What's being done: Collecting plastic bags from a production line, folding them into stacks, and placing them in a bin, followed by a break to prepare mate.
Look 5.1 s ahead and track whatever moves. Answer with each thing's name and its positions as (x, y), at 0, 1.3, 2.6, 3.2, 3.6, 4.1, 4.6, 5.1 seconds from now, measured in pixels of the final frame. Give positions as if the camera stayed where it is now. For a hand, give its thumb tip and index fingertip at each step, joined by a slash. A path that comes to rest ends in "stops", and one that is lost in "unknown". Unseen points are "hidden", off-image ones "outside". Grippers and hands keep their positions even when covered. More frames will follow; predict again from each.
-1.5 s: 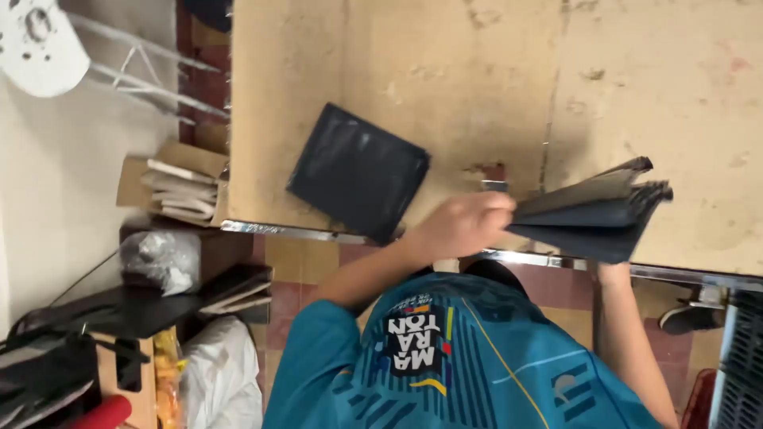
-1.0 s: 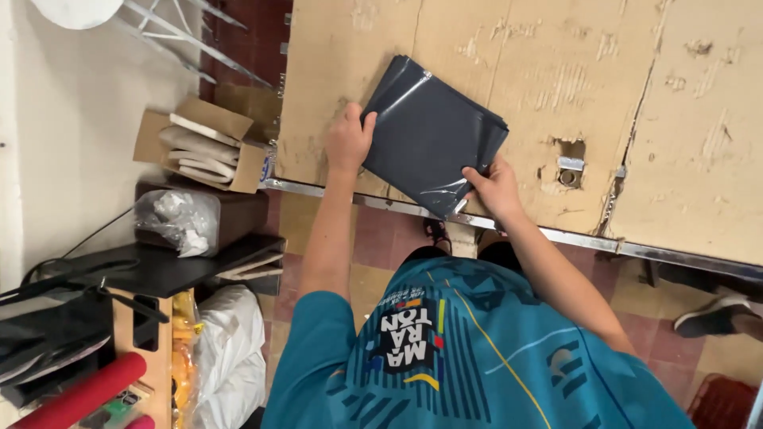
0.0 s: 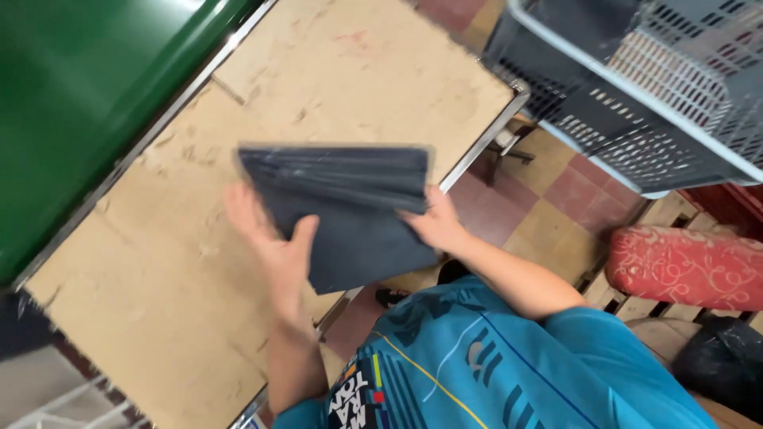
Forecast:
stack of black plastic bags: (346, 205) (586, 8) hidden hidden hidden hidden hidden hidden
left hand: (316, 215)/(242, 193) (465, 134)/(462, 130) (295, 319)/(298, 313) (224, 305)/(226, 303) (230, 301)/(237, 306) (235, 300)/(239, 307) stops
right hand: (392, 211)/(391, 183) (548, 54)/outside (334, 183)/(329, 164) (331, 199)/(330, 174) (328, 205)/(331, 177) stops

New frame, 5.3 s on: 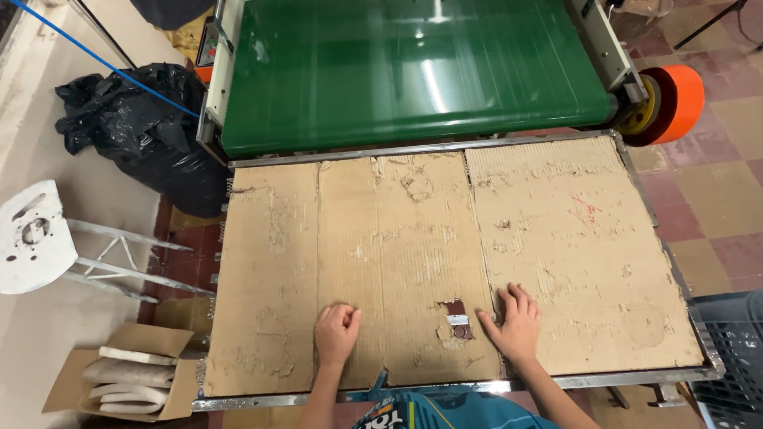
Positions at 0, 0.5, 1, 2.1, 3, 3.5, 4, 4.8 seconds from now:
stack of black plastic bags: hidden hidden hidden (329, 104) (292, 289) (311, 243) (318, 258) (321, 297)
stack of black plastic bags: hidden hidden hidden (496, 122) (510, 232) stops
left hand: (356, 311)/(351, 321) (358, 304)/(353, 320) (348, 199)/(351, 203) (303, 196)/(307, 203) (271, 243)/(269, 217) (271, 327)/(263, 334) (319, 301)/(299, 284) (249, 276)/(252, 269)
right hand: (480, 313)/(501, 292) (478, 307)/(500, 293) (498, 191)/(498, 194) (514, 199)/(523, 210) (425, 287)/(435, 270) (417, 276)/(424, 273) (418, 260)/(432, 249) (405, 287)/(397, 286)

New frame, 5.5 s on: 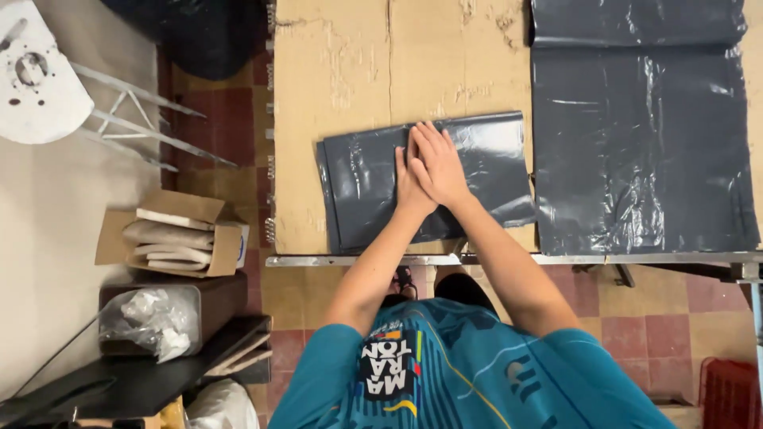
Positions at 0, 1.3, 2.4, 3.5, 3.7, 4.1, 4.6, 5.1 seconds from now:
stack of black plastic bags: (426, 179) (431, 191) (404, 188) stops
stack of black plastic bags: (641, 119) (641, 119) (712, 95) (586, 120) (583, 123) (597, 117) (599, 170) (612, 169)
left hand: (448, 176)/(438, 142) (379, 181)/(372, 177) (578, 223)/(598, 204) (536, 42)/(514, 34) (526, 45)/(513, 43) (601, 61)/(595, 76) (505, 110)/(503, 114) (558, 220)/(549, 218)
right hand: (412, 158)/(412, 128) (484, 225)/(474, 224) outside (694, 36)/(703, 31) (689, 27)/(709, 13) (705, 16)/(713, 6) (704, 205)/(703, 196) (608, 237)/(613, 199)

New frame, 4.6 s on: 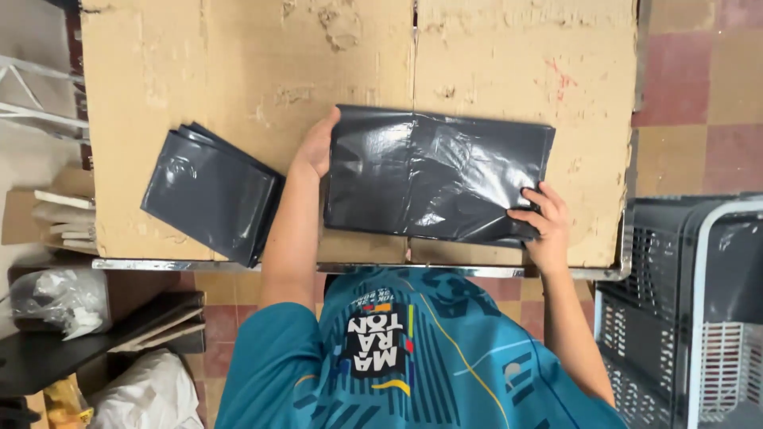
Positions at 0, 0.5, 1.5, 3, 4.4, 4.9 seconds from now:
stack of black plastic bags: (212, 193) (212, 193) (212, 193) (209, 195) (237, 224) (563, 270)
stack of black plastic bags: (435, 175) (438, 177) (480, 183) (196, 192) (245, 220) (591, 273)
left hand: (335, 108)/(346, 111) (374, 229)/(367, 227) (431, 155)/(417, 146) (161, 167)/(129, 150) (229, 168)/(212, 151) (503, 388)/(524, 397)
right hand: (516, 220)/(508, 211) (430, 247)/(424, 210) (499, 230)/(494, 227) (252, 210)/(258, 184) (299, 255)/(329, 197) (620, 314)/(656, 301)

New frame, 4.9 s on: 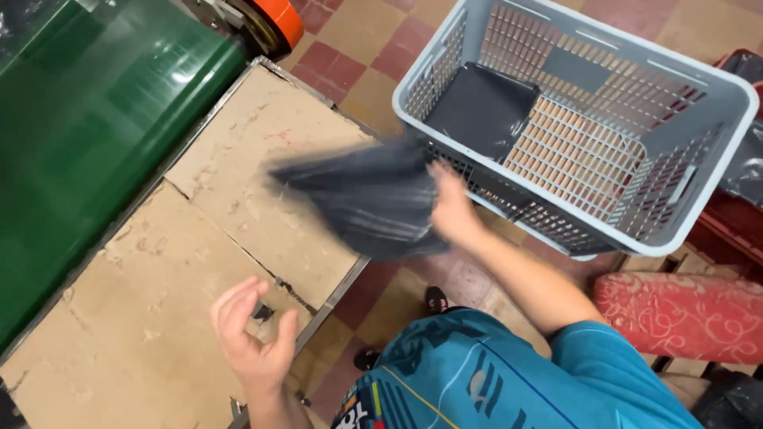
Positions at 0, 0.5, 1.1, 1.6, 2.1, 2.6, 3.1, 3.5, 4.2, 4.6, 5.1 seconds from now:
stack of black plastic bags: (364, 209) (482, 110) (493, 97) hidden hidden hidden hidden hidden hidden hidden hidden
stack of black plastic bags: (364, 194) (481, 102) (487, 93) (475, 112) hidden hidden hidden hidden hidden hidden hidden
left hand: (287, 305)/(255, 294) (300, 317)/(287, 302) (278, 336)/(275, 324) (230, 369)/(229, 355) outside outside (174, 407)/(174, 414) (179, 361)/(180, 371) (179, 367)/(174, 377) (181, 367)/(176, 375) (159, 335)/(159, 340)
right hand: (416, 192)/(422, 164) (495, 119)/(501, 113) (493, 138)/(502, 138) (427, 101)/(440, 74) (271, 277)/(273, 250) (263, 281)/(271, 260) (271, 274)/(272, 256) (262, 249)/(269, 253) (263, 252)/(272, 254) (263, 252)/(272, 255) (236, 227)/(241, 227)

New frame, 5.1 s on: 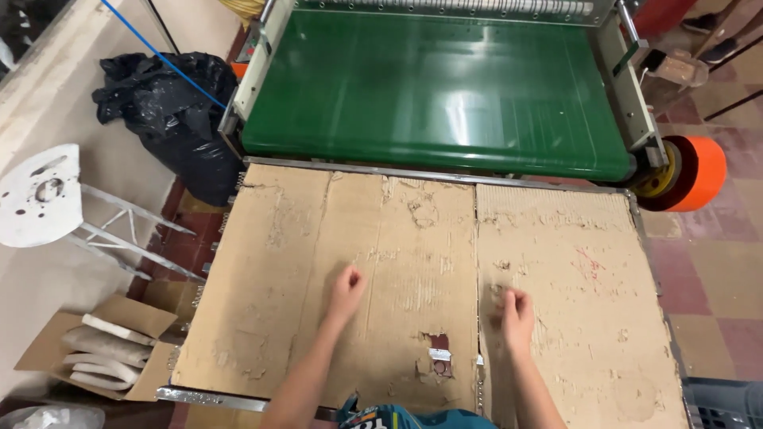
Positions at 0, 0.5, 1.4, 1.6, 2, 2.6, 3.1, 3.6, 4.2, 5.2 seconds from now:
stack of black plastic bags: hidden hidden (349, 103) (350, 118) (325, 238) (323, 216) (324, 242) (320, 252) (325, 254) (315, 302)
stack of black plastic bags: hidden hidden (507, 109) (511, 133) (505, 259) stops
left hand: (363, 280)/(361, 284) (361, 195)/(358, 198) (314, 173)/(325, 178) (312, 207)/(314, 211) (300, 388)/(287, 380) (257, 242)/(232, 225) (239, 325)/(231, 337) (263, 316)/(253, 302) (277, 223)/(313, 227) (325, 289)/(316, 259)
right hand: (508, 293)/(506, 294) (512, 218)/(512, 223) (512, 191)/(510, 203) (521, 253)/(521, 257) (432, 367)/(445, 322) (386, 247)/(394, 240) (409, 318)/(417, 316) (403, 271)/(416, 262) (370, 212)/(372, 206) (302, 284)/(317, 254)

